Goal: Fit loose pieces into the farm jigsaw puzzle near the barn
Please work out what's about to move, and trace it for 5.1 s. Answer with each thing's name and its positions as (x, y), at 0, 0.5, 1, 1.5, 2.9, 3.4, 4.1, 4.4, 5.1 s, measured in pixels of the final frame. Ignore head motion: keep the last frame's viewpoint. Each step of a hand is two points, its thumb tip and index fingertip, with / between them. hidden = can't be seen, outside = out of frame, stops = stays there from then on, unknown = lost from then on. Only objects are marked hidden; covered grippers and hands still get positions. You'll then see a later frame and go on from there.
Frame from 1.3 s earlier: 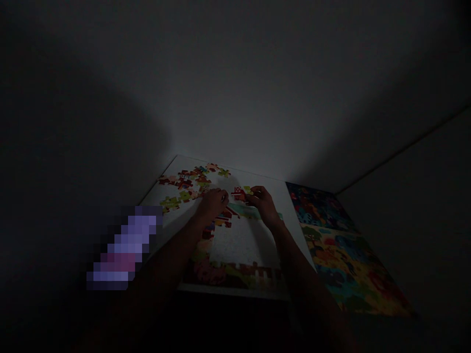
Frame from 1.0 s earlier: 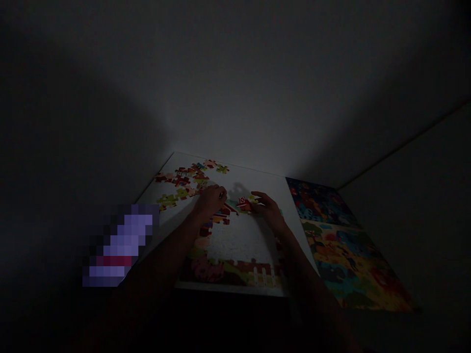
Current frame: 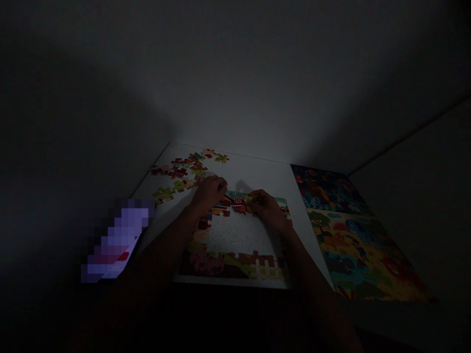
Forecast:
left hand: (224, 186)/(226, 187) (224, 186)/(227, 187) (224, 186)/(226, 188) (224, 186)/(226, 188) (226, 200)/(231, 202) (237, 217)/(237, 206) (244, 220)/(237, 209) (244, 222)/(239, 211) (231, 208)/(239, 207)
right hand: (247, 202)/(249, 198) (244, 204)/(246, 201) (243, 208)/(242, 204) (238, 213)/(239, 202) (242, 213)/(239, 204) (247, 207)/(243, 208) (248, 207)/(244, 209) (248, 208)/(244, 210) (277, 191)/(273, 189)

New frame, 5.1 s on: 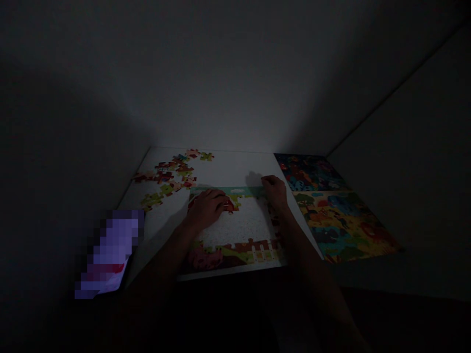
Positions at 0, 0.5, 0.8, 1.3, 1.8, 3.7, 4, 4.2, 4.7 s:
left hand: (223, 203)/(230, 201) (226, 206)/(231, 204) (225, 205)/(227, 205) (225, 207)/(227, 205) (225, 205)/(225, 203) (220, 203)/(223, 194) stops
right hand: (263, 181)/(260, 180) (259, 184)/(257, 183) (258, 185)/(257, 184) (254, 187)/(254, 186) (228, 181)/(227, 181) (163, 187)/(159, 187) (158, 196)/(154, 192) (152, 208)/(150, 194) (153, 212)/(153, 197)

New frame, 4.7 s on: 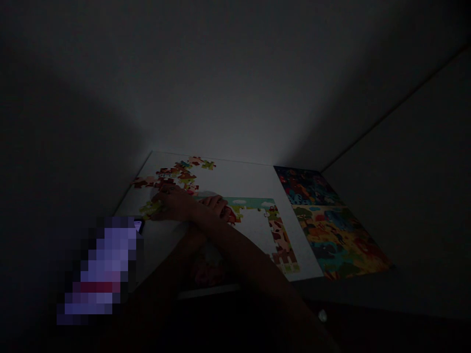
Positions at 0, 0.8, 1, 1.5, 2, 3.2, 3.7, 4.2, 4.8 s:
yellow-green puzzle piece: (150, 209) (150, 210) (150, 210) (151, 205) (192, 197) (252, 206) (251, 210) (246, 212) (246, 214)
left hand: (226, 210)/(227, 204) (228, 213)/(227, 206) (227, 213)/(227, 206) (226, 211)/(227, 205) (225, 211)/(224, 201) (232, 219)/(231, 208) (232, 220)/(231, 207) (230, 210)/(232, 207) (239, 225)/(243, 222)
right hand: (152, 221)/(154, 205) (156, 219)/(155, 204) (160, 216)/(157, 204) (163, 206)/(160, 199) (199, 199)/(200, 191) (256, 205)/(258, 201) (254, 208)/(249, 201) (252, 211)/(247, 204) (251, 213)/(245, 206)

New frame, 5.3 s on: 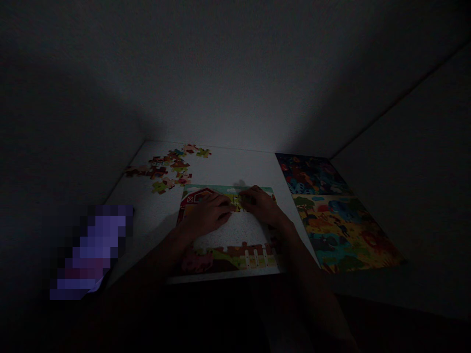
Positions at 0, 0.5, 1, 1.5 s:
right hand: (242, 202)/(238, 196) (241, 202)/(236, 197) (241, 203)/(236, 197) (265, 187)/(261, 183)

